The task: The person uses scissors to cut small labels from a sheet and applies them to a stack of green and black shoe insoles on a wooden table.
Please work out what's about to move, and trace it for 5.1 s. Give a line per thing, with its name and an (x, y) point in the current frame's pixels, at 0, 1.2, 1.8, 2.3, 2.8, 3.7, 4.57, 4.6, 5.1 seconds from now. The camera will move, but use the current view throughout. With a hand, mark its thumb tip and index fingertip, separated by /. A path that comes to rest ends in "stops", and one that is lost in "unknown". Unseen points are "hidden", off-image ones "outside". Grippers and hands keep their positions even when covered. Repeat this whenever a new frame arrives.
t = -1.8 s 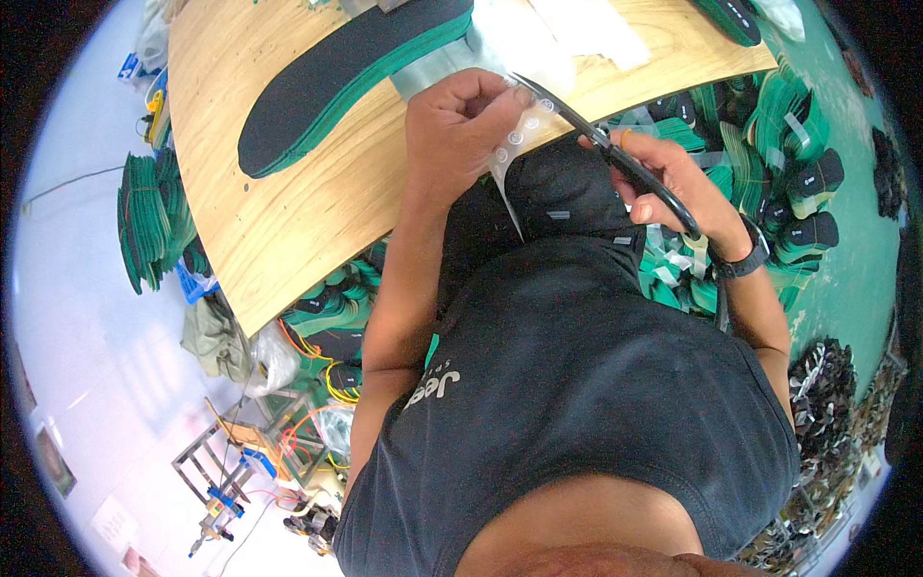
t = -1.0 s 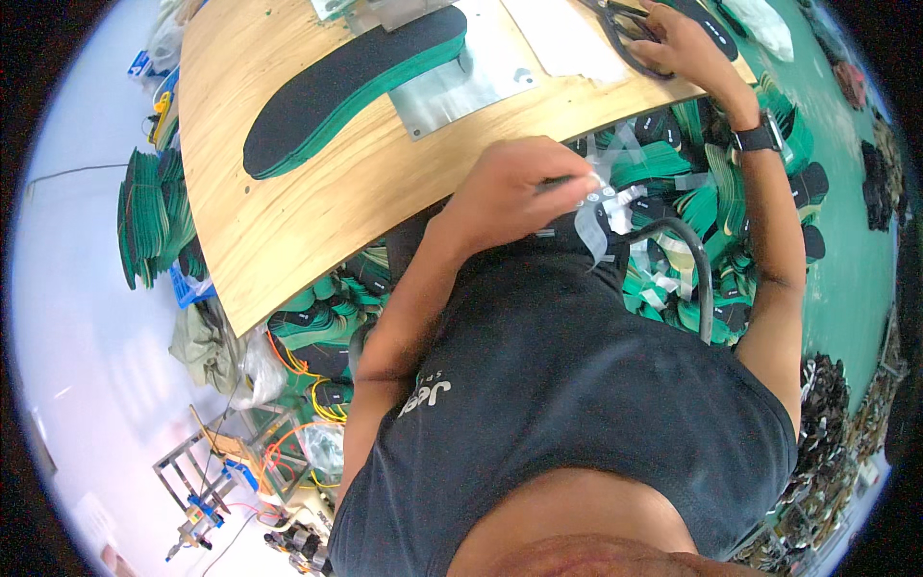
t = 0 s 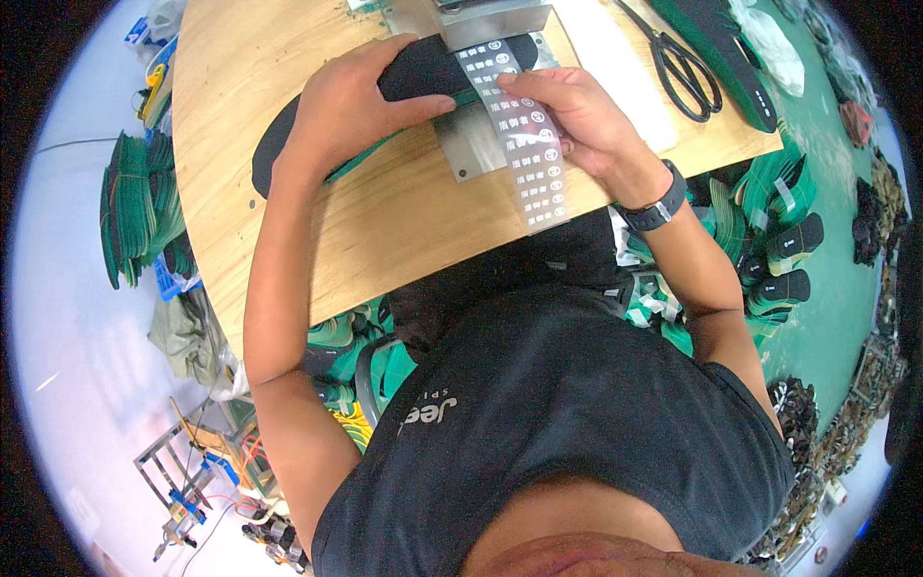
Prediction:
clear label sheet with white logos: (522, 133) (518, 124) (524, 131) (522, 129) (517, 132) (519, 124) (510, 113) (510, 112) (516, 123)
left hand: (441, 106)/(415, 42) (429, 97)/(414, 58) (354, 74)/(352, 83) (362, 75)/(359, 77) (434, 102)/(411, 33) (349, 67)/(352, 70) (399, 80)/(394, 65) (395, 75)/(395, 59) (372, 60)/(391, 46)
right hand: (504, 79)/(506, 100) (518, 72)/(515, 103) (528, 78)/(526, 109) (524, 82)/(523, 113) (522, 78)/(521, 109) (524, 81)/(527, 115) (532, 68)/(536, 118) (536, 66)/(539, 118) (526, 80)/(536, 115)

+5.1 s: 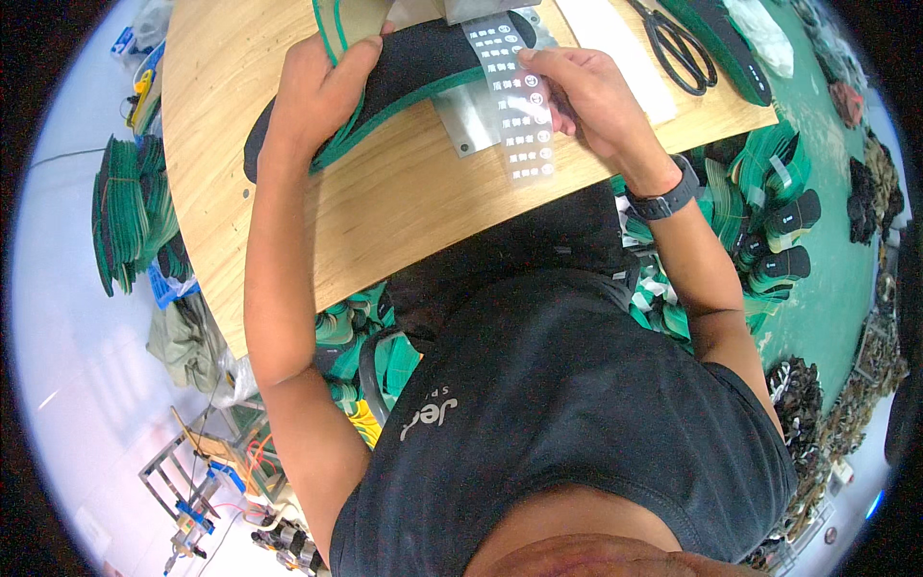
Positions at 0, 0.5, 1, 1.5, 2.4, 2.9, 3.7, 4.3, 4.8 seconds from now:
clear label sheet with white logos: (516, 98) (509, 94) (509, 88) (519, 94) (512, 95) (524, 77) (503, 93) (505, 97) (505, 89)
left hand: (369, 39)/(387, 27) (368, 34)/(376, 29) (423, 91)/(394, 46) (417, 84)/(391, 45) (420, 79)/(388, 36) (339, 42)/(339, 25) (357, 31)/(358, 33) (366, 45)/(358, 45) (425, 89)/(398, 38)
right hand: (525, 55)/(536, 90) (517, 65)/(530, 98) (534, 46)/(533, 93) (532, 57)/(543, 96) (509, 65)/(516, 86) (537, 38)/(536, 63) (505, 63)/(516, 91) (508, 58)/(521, 97) (516, 53)/(520, 88)

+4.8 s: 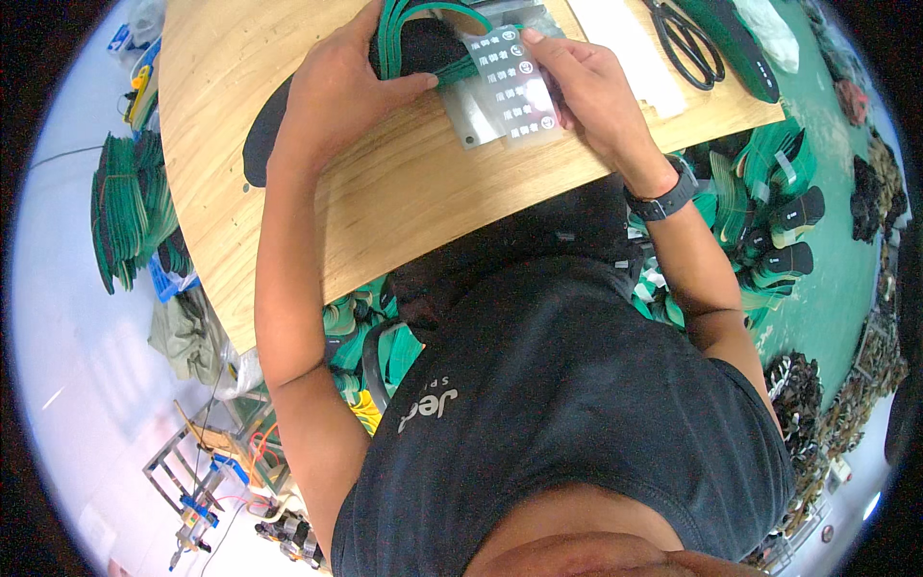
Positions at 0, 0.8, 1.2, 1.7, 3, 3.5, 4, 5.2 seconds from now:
clear label sheet with white logos: (512, 79) (549, 60) (508, 79) (505, 79) (567, 75) (527, 55) (501, 72) (503, 76)
stack of green and black insoles: (375, 69) (367, 70) (356, 73) (359, 76) (368, 69) (347, 78) (350, 80) (370, 82)
left hand: (429, 79)/(401, 27) (404, 70)/(372, 46) (319, 36)/(320, 28) (332, 36)/(324, 33) (425, 68)/outside (323, 40)/(325, 37) (321, 42)/(316, 32) (380, 43)/(360, 32)
right hand: (523, 44)/(528, 79) (568, 21)/(557, 38) (515, 51)/(522, 76) (510, 50)/(524, 80) (587, 46)/(574, 65) (541, 34)/(533, 58) (513, 54)/(523, 88) (512, 49)/(524, 93)

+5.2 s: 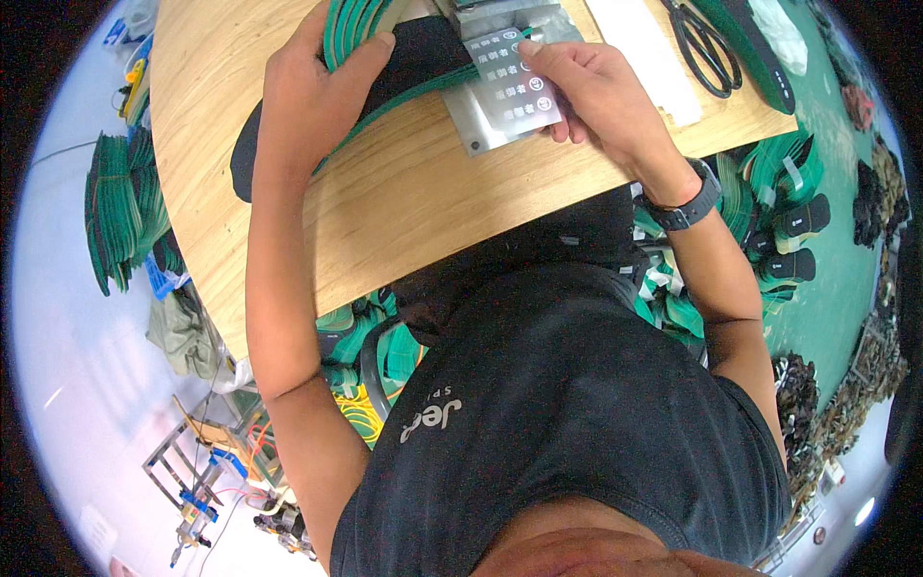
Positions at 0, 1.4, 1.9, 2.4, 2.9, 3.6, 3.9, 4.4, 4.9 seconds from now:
clear label sheet with white logos: (512, 75) (554, 60) (501, 60) (504, 62) (504, 60) (503, 64) (504, 68) (548, 44) (501, 54)
stack of green and black insoles: (368, 79) (365, 69) (339, 77) (336, 79) (345, 77) (349, 78) (361, 76) (350, 78) (340, 81)
left hand: (378, 38)/(357, 26) (437, 82)/outside (312, 39)/(310, 33) (305, 40)/(299, 32) (326, 41)/(319, 38) (357, 45)/(338, 37) (411, 77)/outside (373, 50)/(352, 19) (306, 39)/(301, 32)
right hand: (522, 47)/(533, 94) (569, 52)/(561, 72) (513, 54)/(534, 88) (517, 51)/(541, 90) (517, 50)/(535, 91) (520, 56)/(536, 84) (521, 57)/(539, 86) (565, 31)/(552, 54) (516, 46)/(530, 80)

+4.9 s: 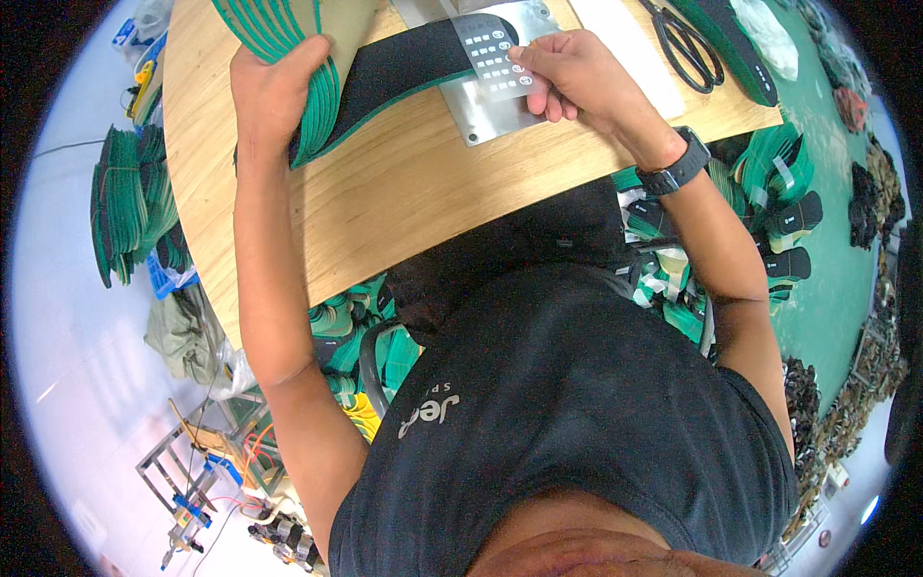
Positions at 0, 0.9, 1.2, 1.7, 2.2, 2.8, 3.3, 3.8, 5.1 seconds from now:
clear label sheet with white logos: (496, 58) (495, 57) (496, 57) (496, 43) (490, 45) (486, 49) (490, 57) (543, 43) (489, 56)
stack of green and black insoles: (349, 79) (364, 77) (372, 70) (347, 74) (343, 78) (340, 78) (349, 75) (358, 70) (333, 76)
left hand: (320, 40)/(315, 33) (393, 60)/(358, 2) (421, 86)/outside (339, 46)/(328, 35) (333, 42)/(324, 34) (346, 47)/(333, 39) (380, 63)/(349, 7) (396, 86)/outside (333, 59)/(310, 36)
right hand: (510, 50)/(523, 81) (508, 52)/(527, 89) (511, 59)/(525, 89) (522, 45)/(525, 70) (511, 51)/(523, 82) (508, 53)/(521, 82) (507, 53)/(519, 85) (555, 41)/(550, 63) (504, 48)/(514, 77)

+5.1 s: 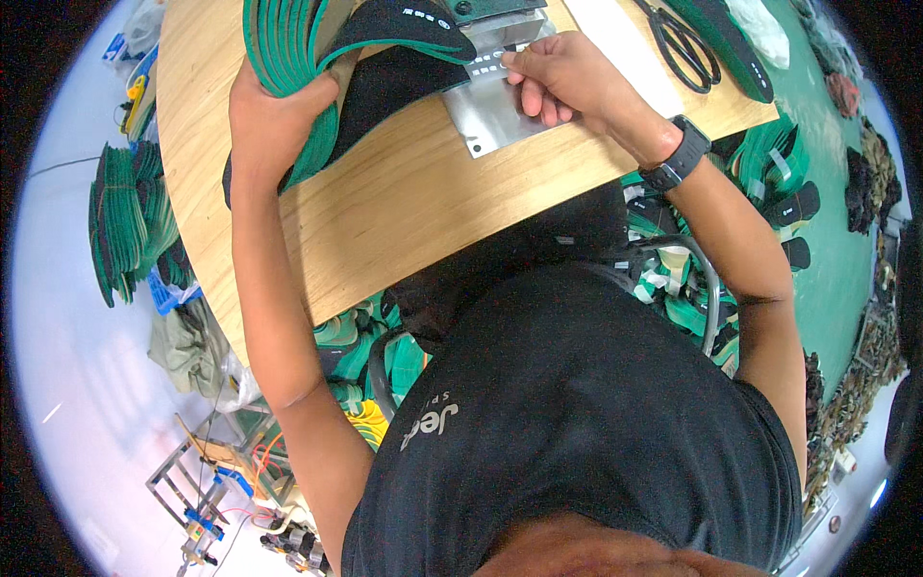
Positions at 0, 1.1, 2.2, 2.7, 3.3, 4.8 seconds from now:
stack of green and black insoles: (332, 89) (333, 105) (240, 151) (314, 280) (227, 193) (357, 495)
stack of green and black insoles: (727, 38) (727, 38) (763, 31) (283, 230) (266, 246) (443, 523)
left hand: (331, 73)/(307, 49) (287, 91)/(264, 42) (229, 221)/(182, 189) (242, 272)/(235, 279) (259, 288)/(142, 249) (214, 416)/(222, 403)
right hand: (503, 55)/(513, 85) (666, 23)/(667, 34) (772, 34)/(757, 13) (302, 161)/(263, 172) (330, 186)/(236, 129) (488, 457)/(328, 436)

